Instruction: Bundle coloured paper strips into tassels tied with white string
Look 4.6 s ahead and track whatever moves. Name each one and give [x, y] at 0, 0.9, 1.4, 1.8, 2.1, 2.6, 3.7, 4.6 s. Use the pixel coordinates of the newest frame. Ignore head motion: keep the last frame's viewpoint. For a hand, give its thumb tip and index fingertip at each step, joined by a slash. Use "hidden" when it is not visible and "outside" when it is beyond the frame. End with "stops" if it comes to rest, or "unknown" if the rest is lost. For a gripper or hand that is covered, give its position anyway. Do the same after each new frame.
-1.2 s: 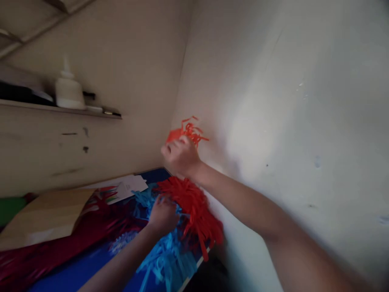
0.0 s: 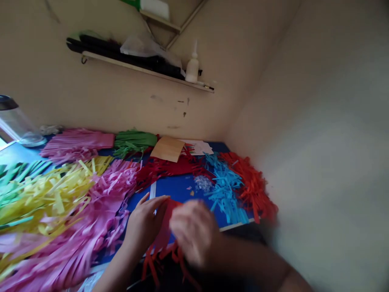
red-orange fringed paper sheet: [167, 223] [181, 215] [185, 214] [185, 211] [187, 210] [191, 208] [185, 207] [186, 204]
left hand: [166, 201]/[171, 198] [176, 230]/[182, 225] [172, 227]/[176, 224] [176, 206]/[172, 212] [177, 205]/[173, 211] [175, 208]/[177, 206] [178, 206]/[172, 213] [182, 209]/[183, 208]
right hand: [174, 226]/[163, 224] [249, 202]/[249, 195] [200, 220]/[198, 221] [199, 206]/[200, 209] [200, 205]/[200, 208] [206, 200]/[206, 199] [196, 204]/[201, 207] [192, 204]/[193, 208]

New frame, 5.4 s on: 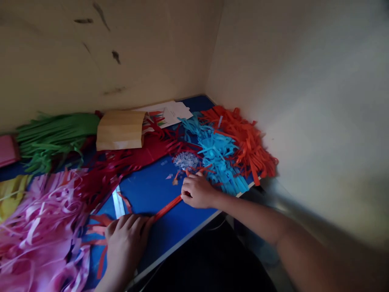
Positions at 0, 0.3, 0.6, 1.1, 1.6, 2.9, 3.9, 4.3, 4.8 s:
red-orange fringed paper sheet: [167, 208] [167, 208] [165, 207] [167, 210] [168, 216] [185, 276] [170, 269] [165, 266] [163, 255]
left hand: [151, 219]/[148, 221] [151, 218]/[148, 223] [150, 215]/[149, 219] [157, 215]/[162, 214] [151, 231]/[151, 227] outside/[180, 273] unknown
right hand: [182, 195]/[186, 197] [182, 193]/[186, 195] [180, 195]/[183, 194] [169, 205]/[172, 204] [182, 204]/[186, 204] outside/[184, 286] [181, 178]/[177, 177] [169, 259]/[170, 253] [175, 257]/[175, 248]

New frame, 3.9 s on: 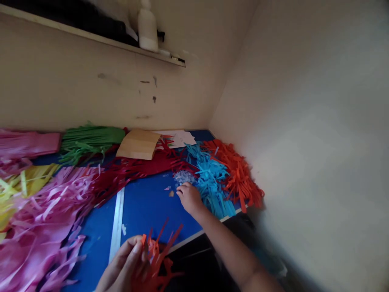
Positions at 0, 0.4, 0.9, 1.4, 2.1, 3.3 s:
red-orange fringed paper sheet: [159, 253] [155, 251] [156, 241] [157, 245] [160, 243] [168, 274]
right hand: [179, 190]/[176, 189] [160, 245]/[161, 242] [164, 247]/[165, 240] [163, 257]/[165, 251] [172, 255]/[172, 247] [208, 253]/[209, 252]

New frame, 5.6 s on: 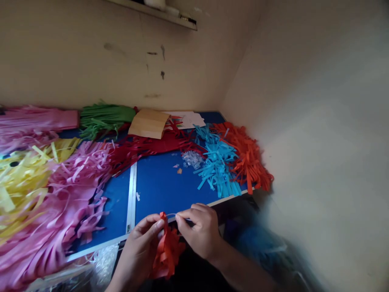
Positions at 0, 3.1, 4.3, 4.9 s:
light blue fringed paper sheet: hidden [211, 102] [99, 213] [158, 191]
white string: [172, 215] [199, 218] stops
right hand: [179, 213]/[177, 222] [214, 90]/[208, 93] [111, 195]/[94, 207] [172, 213]/[164, 205]

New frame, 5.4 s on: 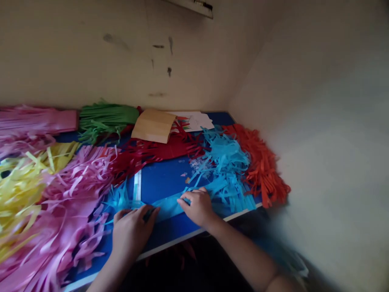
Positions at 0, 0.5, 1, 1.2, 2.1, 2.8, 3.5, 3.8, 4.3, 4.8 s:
left hand: [157, 207]/[152, 212] [157, 205]/[151, 212] [160, 220]/[165, 211] [154, 217]/[160, 211] [156, 202]/[151, 208] [157, 206]/[160, 205] [155, 204]/[150, 207] [154, 207]/[164, 205] [150, 213]/[161, 208] [156, 213]/[155, 213]
right hand: [177, 199]/[180, 201] [177, 197]/[180, 199] [185, 214]/[174, 205] [189, 206]/[180, 200] [179, 192]/[183, 194] [171, 201]/[174, 199] [182, 196]/[184, 195] [178, 200]/[179, 201] [176, 200]/[176, 203] [182, 201]/[186, 201]

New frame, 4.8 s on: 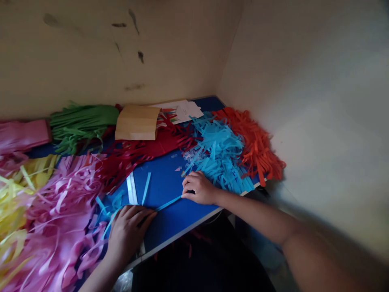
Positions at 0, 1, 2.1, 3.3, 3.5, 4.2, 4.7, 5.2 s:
light blue fringed paper sheet: [168, 204] [179, 235] [170, 268] [169, 261] [165, 259] [163, 268] [168, 268] [166, 257]
left hand: [154, 213]/[154, 213] [163, 252]/[179, 240] [169, 243]/[172, 240] [166, 247]/[166, 240] [161, 241]/[160, 237] [163, 242]/[164, 236] [168, 243]/[168, 243] [166, 249]/[167, 242]
right hand: [180, 196]/[184, 195] [177, 240]/[174, 237] [175, 245]/[175, 230] [162, 243]/[166, 238] [165, 197]/[165, 195] [166, 237]/[164, 230] [173, 235]/[175, 229] [176, 236]/[175, 231]

